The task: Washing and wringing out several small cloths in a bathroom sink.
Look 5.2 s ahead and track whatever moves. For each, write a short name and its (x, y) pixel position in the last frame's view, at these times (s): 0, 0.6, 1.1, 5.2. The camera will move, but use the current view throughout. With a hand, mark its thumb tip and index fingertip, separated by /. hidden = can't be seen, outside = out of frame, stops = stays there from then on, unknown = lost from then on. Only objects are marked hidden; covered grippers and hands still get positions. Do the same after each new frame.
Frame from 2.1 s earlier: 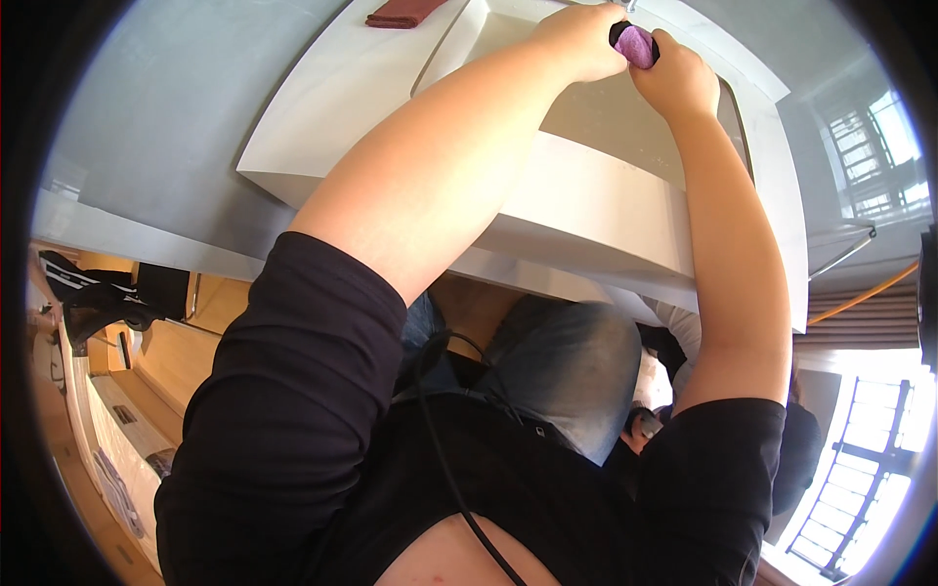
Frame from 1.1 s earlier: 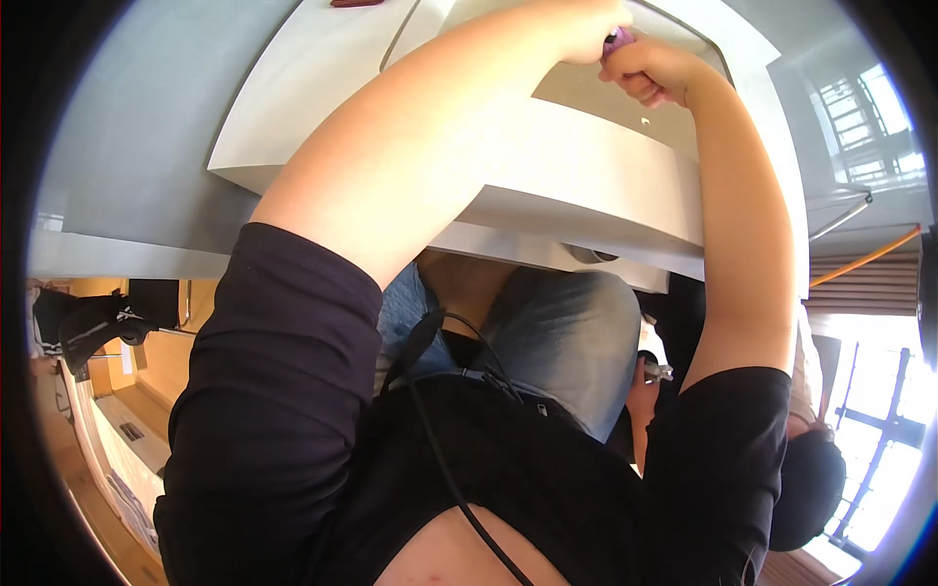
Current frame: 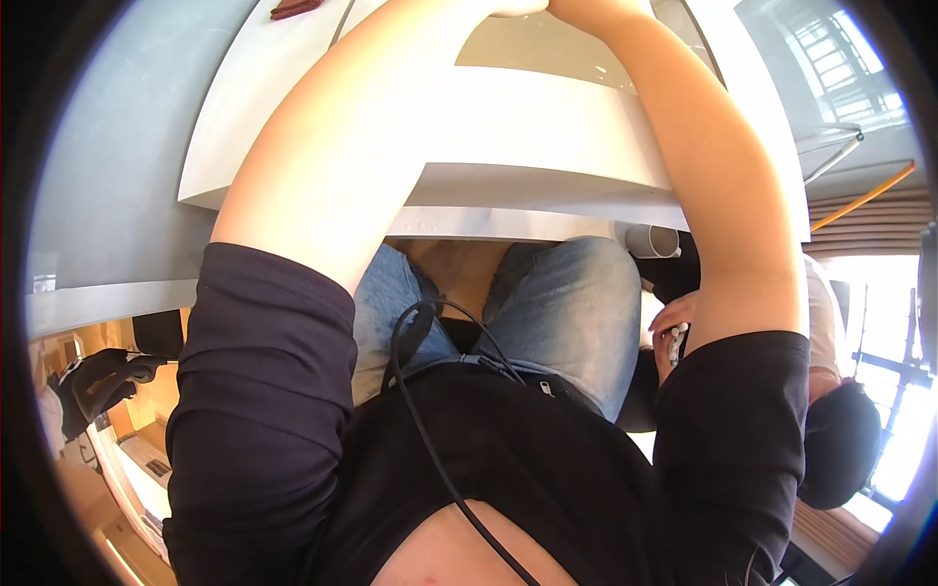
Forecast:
left hand: outside (525, 3)/(518, 11) outside (550, 22)/(552, 26)

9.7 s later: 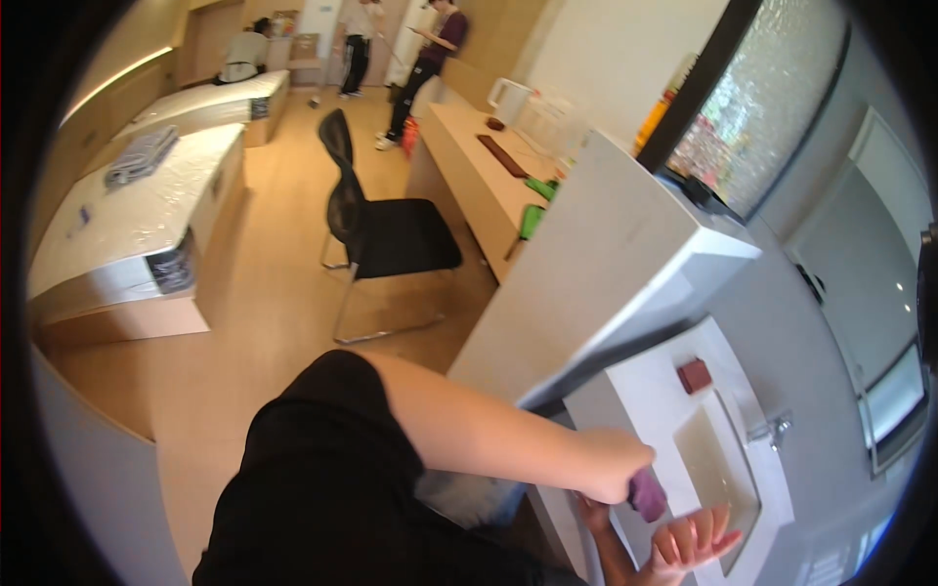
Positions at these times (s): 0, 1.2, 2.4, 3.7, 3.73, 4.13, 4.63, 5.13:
dark red-brown cloth: (693, 375) (693, 375) (721, 457) (722, 463) (718, 464) (703, 467) (690, 470) (685, 474)
left hand: (613, 488)/(631, 471) (430, 435)/(430, 427) (713, 443)/(731, 431) (711, 444)/(715, 439) (706, 446)/(709, 442) (669, 471)/(670, 465) (678, 454)/(688, 447) (688, 449)/(690, 449)
right hand: (744, 534)/(717, 544) (739, 485)/(728, 492) (716, 460)/(727, 444) (735, 470)/(733, 466) (730, 472)/(728, 467) (688, 498)/(688, 490) (695, 479)/(701, 475) (692, 478)/(694, 472)

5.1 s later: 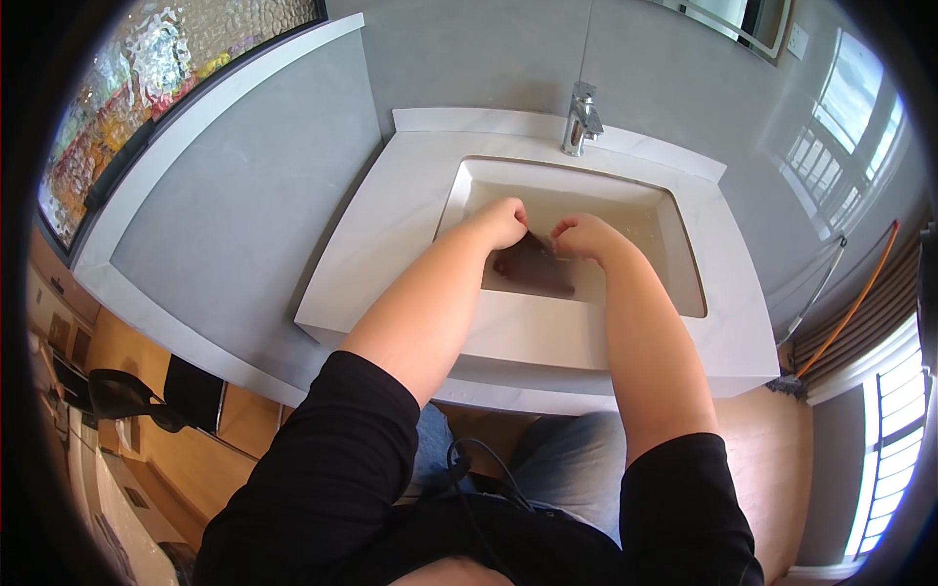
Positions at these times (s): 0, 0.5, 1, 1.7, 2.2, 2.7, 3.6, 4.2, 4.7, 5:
dark red-brown cloth: (533, 265) (527, 260) (548, 247) (546, 244) (550, 240) (541, 234) (539, 258) stops
left hand: (519, 231)/(522, 227) (537, 216)/(534, 214) (547, 234)/(527, 235) (550, 235)/(540, 227) (541, 228)/(537, 223) (519, 212)/(517, 204) (502, 236)/(509, 234) (496, 245)/(503, 243) (512, 256)/(504, 248) (509, 247)/(502, 240)
right hand: (556, 250)/(555, 241) (553, 232)/(554, 234) (562, 210)/(561, 212) (560, 201)/(554, 206) (562, 200)/(558, 203) (559, 210)/(560, 206) (579, 254)/(567, 247) (579, 257)/(571, 250) (571, 257)/(576, 255) (573, 245)/(580, 253)

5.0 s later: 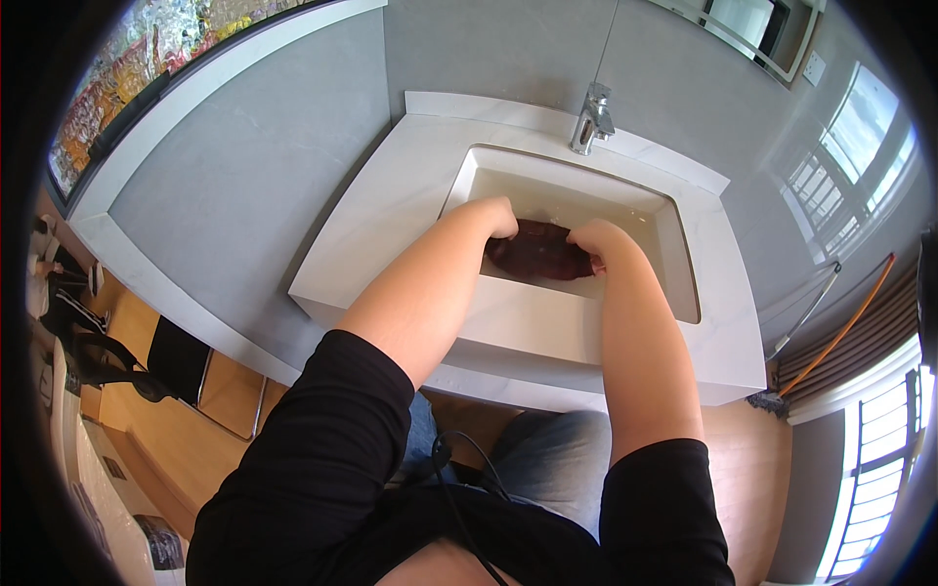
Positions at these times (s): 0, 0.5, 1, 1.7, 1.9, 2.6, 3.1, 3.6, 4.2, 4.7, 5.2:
dark red-brown cloth: (539, 251) (552, 214) (570, 190) (570, 190) (568, 189) (588, 198) (574, 191) (554, 193) (542, 196) (551, 223) (577, 235)
left hand: (509, 239)/(502, 231) (508, 172)/(498, 164) (512, 145)/(501, 136) (518, 147)/(504, 145) (520, 145)/(502, 139) (553, 173)/(528, 168) (533, 163)/(510, 157) (504, 153)/(490, 155) (478, 162)/(479, 158) (503, 234)/(502, 229) (541, 247)/(547, 235)
right hand: (572, 243)/(578, 251) (607, 189)/(608, 187) (649, 166)/(654, 161) (644, 160)/(638, 165) (642, 161)/(630, 167) (659, 165)/(652, 169) (637, 170)/(634, 173) (611, 180)/(609, 180) (592, 194)/(593, 194) (588, 225)/(592, 233) (595, 238)/(595, 239)

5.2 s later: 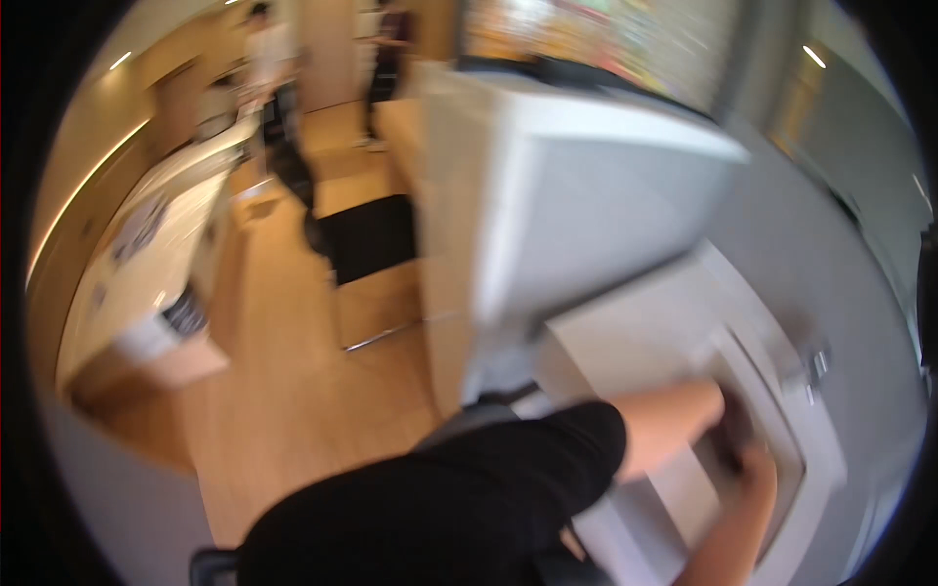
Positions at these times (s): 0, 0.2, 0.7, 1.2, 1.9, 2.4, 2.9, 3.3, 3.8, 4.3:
dark red-brown cloth: (731, 435) (730, 422) (733, 421) (720, 410) (741, 408) (721, 428) (711, 442) (706, 436) (748, 419) (757, 415)
left hand: (710, 428)/(717, 421) (702, 411)/(707, 401) (700, 416)/(703, 406) (680, 403)/(681, 397) (736, 346)/(735, 340) (689, 407)/(689, 396) (679, 404)/(678, 402) (700, 396)/(699, 388) (750, 351)/(751, 347) (742, 362)/(742, 360)
right hand: (737, 445)/(735, 446) (737, 444)/(737, 447) (737, 443)/(735, 445) (724, 457)/(723, 461) (792, 426)/(790, 421) (738, 467)/(739, 461) (730, 494)/(724, 481) (747, 469)/(745, 466) (807, 431)/(804, 429) (795, 440)/(793, 440)

